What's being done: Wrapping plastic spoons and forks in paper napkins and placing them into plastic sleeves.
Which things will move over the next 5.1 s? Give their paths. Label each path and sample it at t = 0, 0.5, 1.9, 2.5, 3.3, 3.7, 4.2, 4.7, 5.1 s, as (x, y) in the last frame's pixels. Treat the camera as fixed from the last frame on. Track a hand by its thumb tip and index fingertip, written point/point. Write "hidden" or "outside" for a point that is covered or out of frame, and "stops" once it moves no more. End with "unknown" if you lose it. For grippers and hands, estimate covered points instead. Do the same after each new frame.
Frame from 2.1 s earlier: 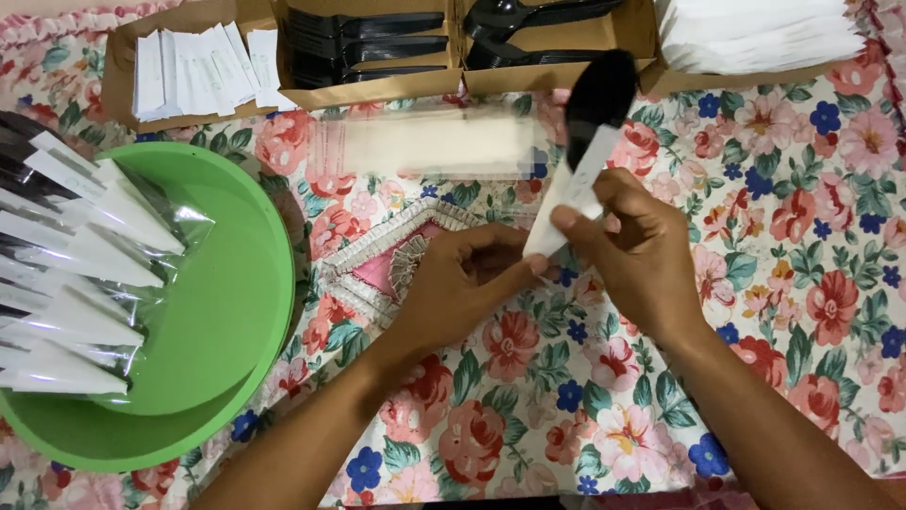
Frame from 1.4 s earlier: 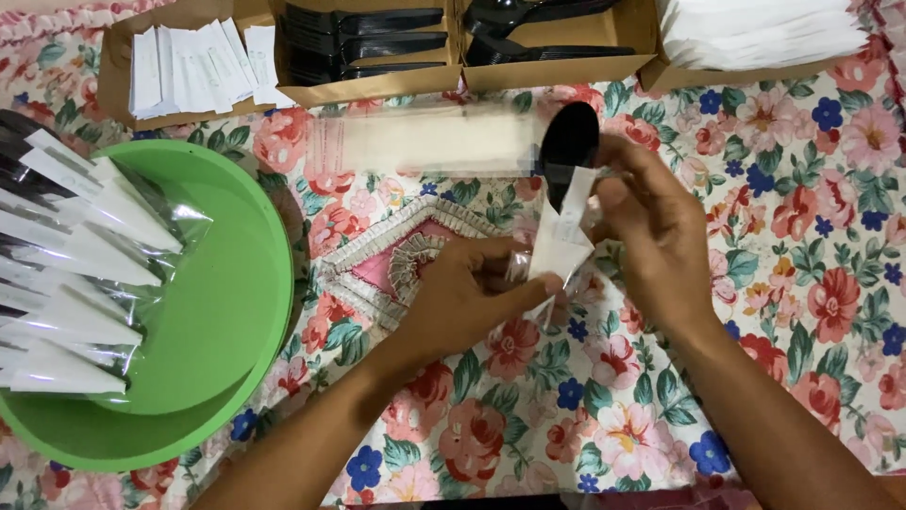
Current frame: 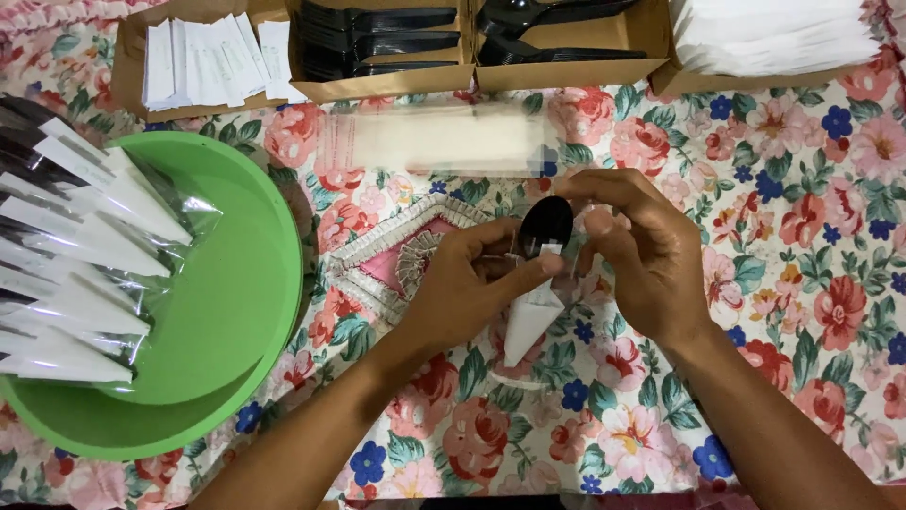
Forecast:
napkin-wrapped black cutlery set with clear sleeve: (537, 283) (529, 296) (505, 221) (648, 129) (436, 84) (115, 184) (110, 164) (128, 159) (109, 149)
left hand: (555, 261)/(561, 240) (535, 240)/(551, 223) (428, 184)/(456, 135) (538, 280)/(544, 280) (444, 161)/(497, 193) (416, 191)/(465, 181) (442, 156)/(498, 171) (440, 161)/(498, 178) (432, 163)/(492, 177)
right hand: (596, 212)/(563, 193) (577, 233)/(547, 208) (529, 278)/(521, 265) (616, 183)/(614, 163) (446, 165)/(444, 139) (162, 221)/(128, 178) (160, 191)/(84, 154) (188, 231)/(145, 194) (207, 181)/(122, 172)

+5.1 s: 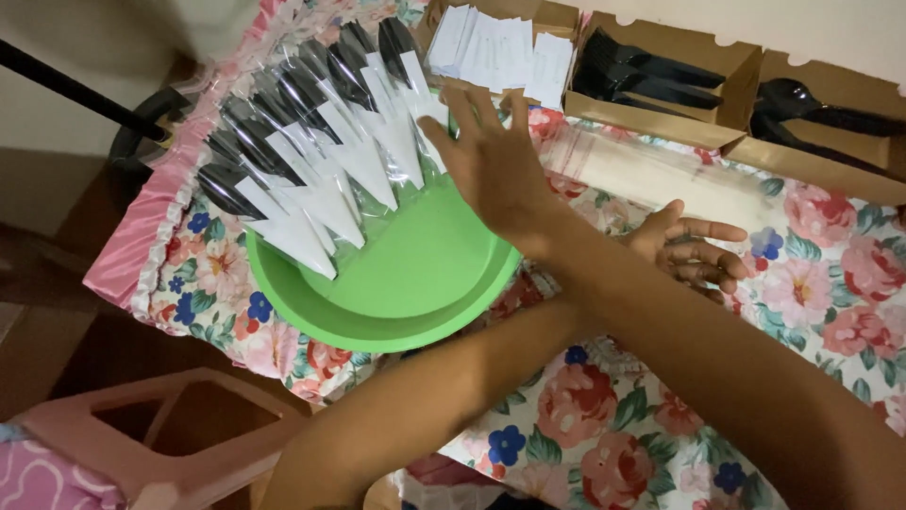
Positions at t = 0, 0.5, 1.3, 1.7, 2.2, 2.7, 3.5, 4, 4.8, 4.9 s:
napkin-wrapped black cutlery set with clear sleeve: (416, 93) (417, 89) (435, 95) stops
white paper napkin: hidden hidden hidden hidden hidden outside outside (854, 333) (822, 350) (812, 352)
left hand: (677, 204)/(739, 239) (676, 201)/(738, 236) (752, 256)/(761, 263) (804, 332)/(805, 335) (847, 342)/(836, 343) (850, 341)/(834, 343) (842, 339)/(835, 341) (840, 346)/(824, 339) (809, 300)/(824, 224) (840, 309)/(855, 244)
right hand: (473, 146)/(430, 115) (474, 135)/(430, 107) (512, 180)/(502, 129) outside outside outside outside (893, 286)/(880, 286) (821, 322)/(781, 316) (807, 325)/(777, 321)

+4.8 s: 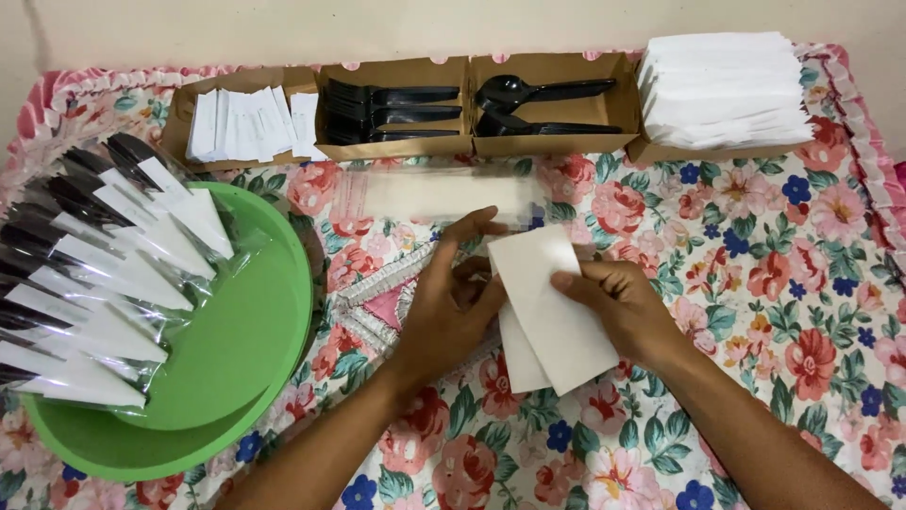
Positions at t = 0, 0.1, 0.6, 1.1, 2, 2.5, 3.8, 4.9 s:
white paper napkin: (549, 309) (543, 314) (514, 292) (528, 297) (538, 318) (533, 317) (525, 310) (518, 279)
left hand: (503, 279)/(494, 211) (518, 280)/(512, 223) (496, 256)/(502, 261) (489, 254)/(454, 224) (534, 292)/(520, 272) (521, 279)/(519, 275) (512, 274)/(511, 269) (485, 258)/(462, 234)
right hand: (557, 280)/(535, 286) (554, 286)/(536, 290) (540, 281)/(518, 291) (549, 273)/(537, 279) (524, 311)/(529, 307) (532, 300)/(524, 308) (536, 305)/(535, 308) (571, 270)/(565, 275)

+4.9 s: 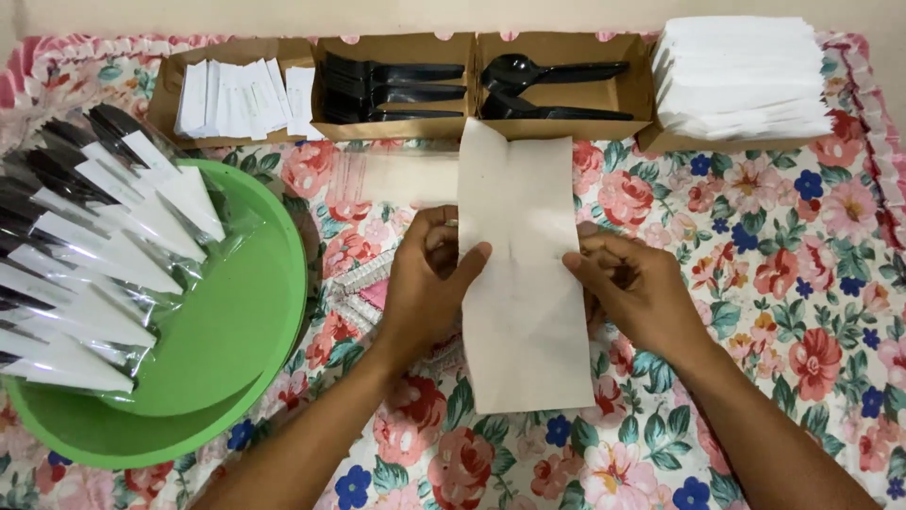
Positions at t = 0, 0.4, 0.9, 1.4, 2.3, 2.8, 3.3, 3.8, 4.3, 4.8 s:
white paper napkin: (522, 269) (526, 253) (526, 251) (539, 256) (521, 287) (515, 290) (527, 287) (533, 284) (543, 256) (556, 243)
left hand: (490, 246)/(465, 220) (481, 245)/(481, 231) (482, 249)/(474, 245) (491, 258)/(488, 253) (474, 239)/(473, 244) (453, 222)/(477, 210) (475, 233)/(480, 209) (492, 232)/(493, 216) (515, 268)/(488, 207) (502, 267)/(475, 198)
right hand: (578, 261)/(570, 265) (585, 247)/(582, 232) (593, 240)/(583, 226) (592, 249)/(585, 239) (596, 252)/(584, 272) (591, 245)/(591, 213) (614, 227)/(585, 231) (590, 230)/(575, 246) (584, 240)/(574, 232) (600, 239)/(592, 233)

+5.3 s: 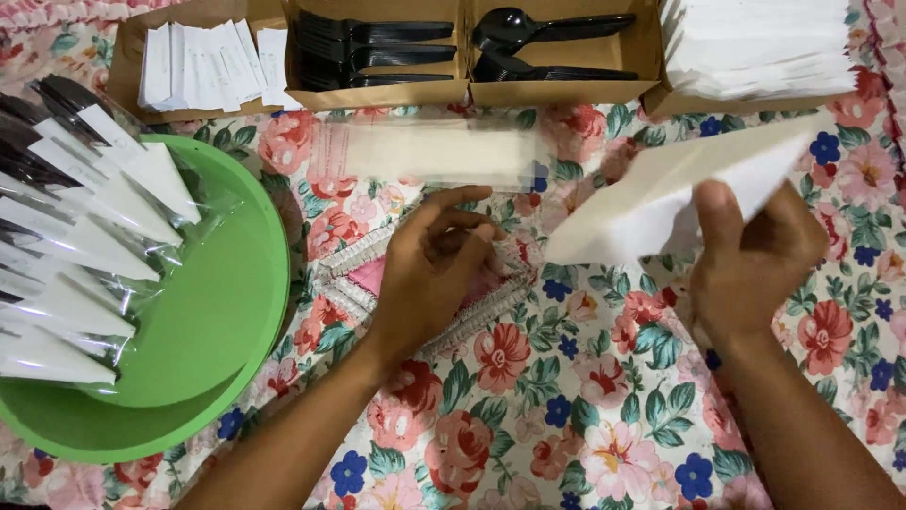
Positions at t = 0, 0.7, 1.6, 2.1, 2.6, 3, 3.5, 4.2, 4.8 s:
white paper napkin: (679, 195) (495, 232) (522, 216) (525, 221) (527, 220) (523, 220) (517, 212) (524, 224) (532, 229)
left hand: (488, 232)/(491, 197) (420, 194)/(463, 174) (499, 278)/(498, 210) (479, 248)/(486, 222) (470, 233)/(474, 214) (470, 235)/(472, 218) (476, 230)/(468, 197) (521, 275)/(516, 193) (534, 302)/(527, 219)
right hand: (714, 183)/(704, 196) (545, 314)/(538, 223) (583, 240)/(584, 229) (582, 243)/(577, 212) (582, 247)/(574, 203) (581, 249)/(574, 213) (512, 304)/(507, 243) (510, 302)/(517, 216) (533, 290)/(569, 211)

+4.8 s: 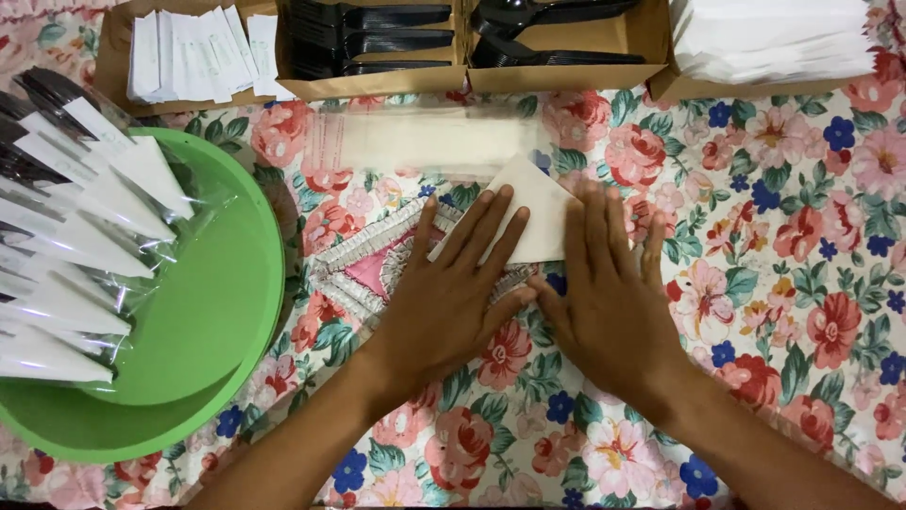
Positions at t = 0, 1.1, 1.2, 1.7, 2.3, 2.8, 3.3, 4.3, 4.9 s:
black plastic spoon: hidden hidden hidden (536, 26) outside (532, 176) (520, 172) (517, 173) (504, 181)
left hand: (535, 295)/(528, 210) (532, 306)/(518, 211) (533, 308)/(520, 212) (533, 311)/(519, 212) (535, 310)/(522, 213) (523, 284)/(502, 198) (526, 292)/(501, 205) (526, 292)/(500, 205) (516, 293)/(486, 202)
right hand: (534, 283)/(571, 200) (589, 175)/(582, 156) (591, 120)/(589, 110) (572, 66)/(556, 45) (562, 5)/outside (523, 178)/(535, 179) (510, 177)/(523, 181) (507, 181)/(526, 177) (425, 68)/(434, 90)

